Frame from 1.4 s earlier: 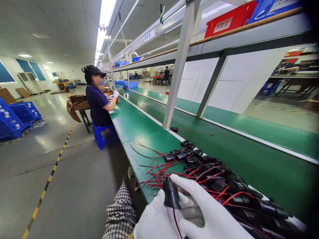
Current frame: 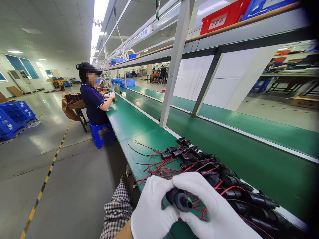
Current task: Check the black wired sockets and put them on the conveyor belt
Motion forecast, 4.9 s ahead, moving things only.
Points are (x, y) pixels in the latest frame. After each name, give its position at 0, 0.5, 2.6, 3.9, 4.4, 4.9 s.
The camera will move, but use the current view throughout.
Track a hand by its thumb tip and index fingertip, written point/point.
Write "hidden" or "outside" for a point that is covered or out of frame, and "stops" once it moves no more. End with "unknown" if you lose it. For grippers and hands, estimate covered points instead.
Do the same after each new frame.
black socket with red wires: (179, 199) (171, 188) hidden (190, 129) stops
black socket with red wires: hidden hidden hidden (166, 169) (175, 205) (183, 227)
left hand: (191, 213)/(182, 185) (162, 183)/(180, 213) unknown
right hand: (186, 203)/(176, 183) (180, 192)/(168, 179) unknown

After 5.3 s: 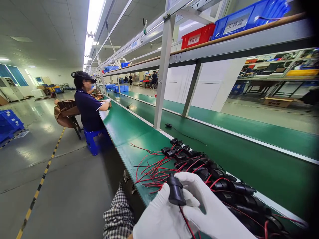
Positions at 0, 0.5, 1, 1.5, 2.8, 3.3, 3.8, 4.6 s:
black socket with red wires: (175, 190) (166, 189) (173, 189) (177, 186) (168, 182) hidden hidden (168, 125)
black socket with red wires: hidden hidden hidden hidden (167, 150) (167, 150) (167, 150) (158, 144)
left hand: (169, 184)/(188, 196) (166, 178)/(181, 182) (181, 197)/(180, 184) (192, 213)/(178, 183) (163, 183)/(170, 214) (159, 171)/(163, 181) (151, 175)/(155, 187) (147, 151)/(149, 151)
right hand: (187, 209)/(175, 181) (175, 192)/(170, 182) (186, 206)/(179, 179) (185, 196)/(177, 174) (173, 200)/(166, 194) unknown

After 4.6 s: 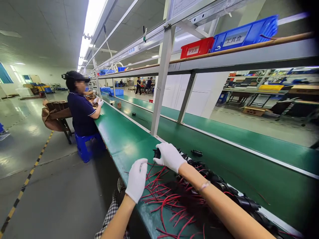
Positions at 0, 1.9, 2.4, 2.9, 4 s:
black socket with red wires: (158, 153) outside outside (183, 214) (197, 234)
left hand: (147, 163)/(149, 162) (162, 226)/outside (175, 236)/outside (173, 200)/(195, 222) outside/(199, 217)

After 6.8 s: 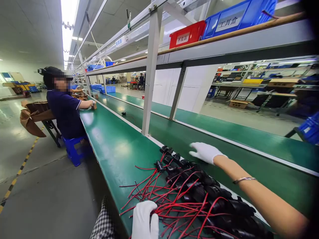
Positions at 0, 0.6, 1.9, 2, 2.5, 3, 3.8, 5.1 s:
black socket with red wires: (159, 166) (159, 188) outside outside outside outside outside outside
left hand: (153, 213)/(155, 207) (157, 199)/(151, 182) outside outside outside outside outside/(180, 238) (168, 227)/(171, 232)
right hand: (187, 154)/(187, 151) (166, 188)/(152, 172) outside outside outside/(178, 235) outside outside/(191, 238) (257, 143)/(262, 146)

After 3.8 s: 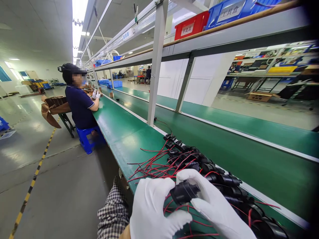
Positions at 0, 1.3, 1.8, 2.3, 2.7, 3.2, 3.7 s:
black socket with red wires: (183, 193) (252, 117) (176, 129) stops
black socket with red wires: (168, 137) (168, 137) (168, 137) (164, 131) (155, 172) (164, 191) (164, 181)
left hand: (184, 210)/(172, 184) (165, 185)/(168, 189) unknown
right hand: (186, 197)/(179, 181) (247, 123)/(251, 126) (200, 138)/(201, 136) (161, 133)/(163, 130) (165, 172)/(152, 158) (177, 190)/(175, 197) (165, 188)/(166, 177)

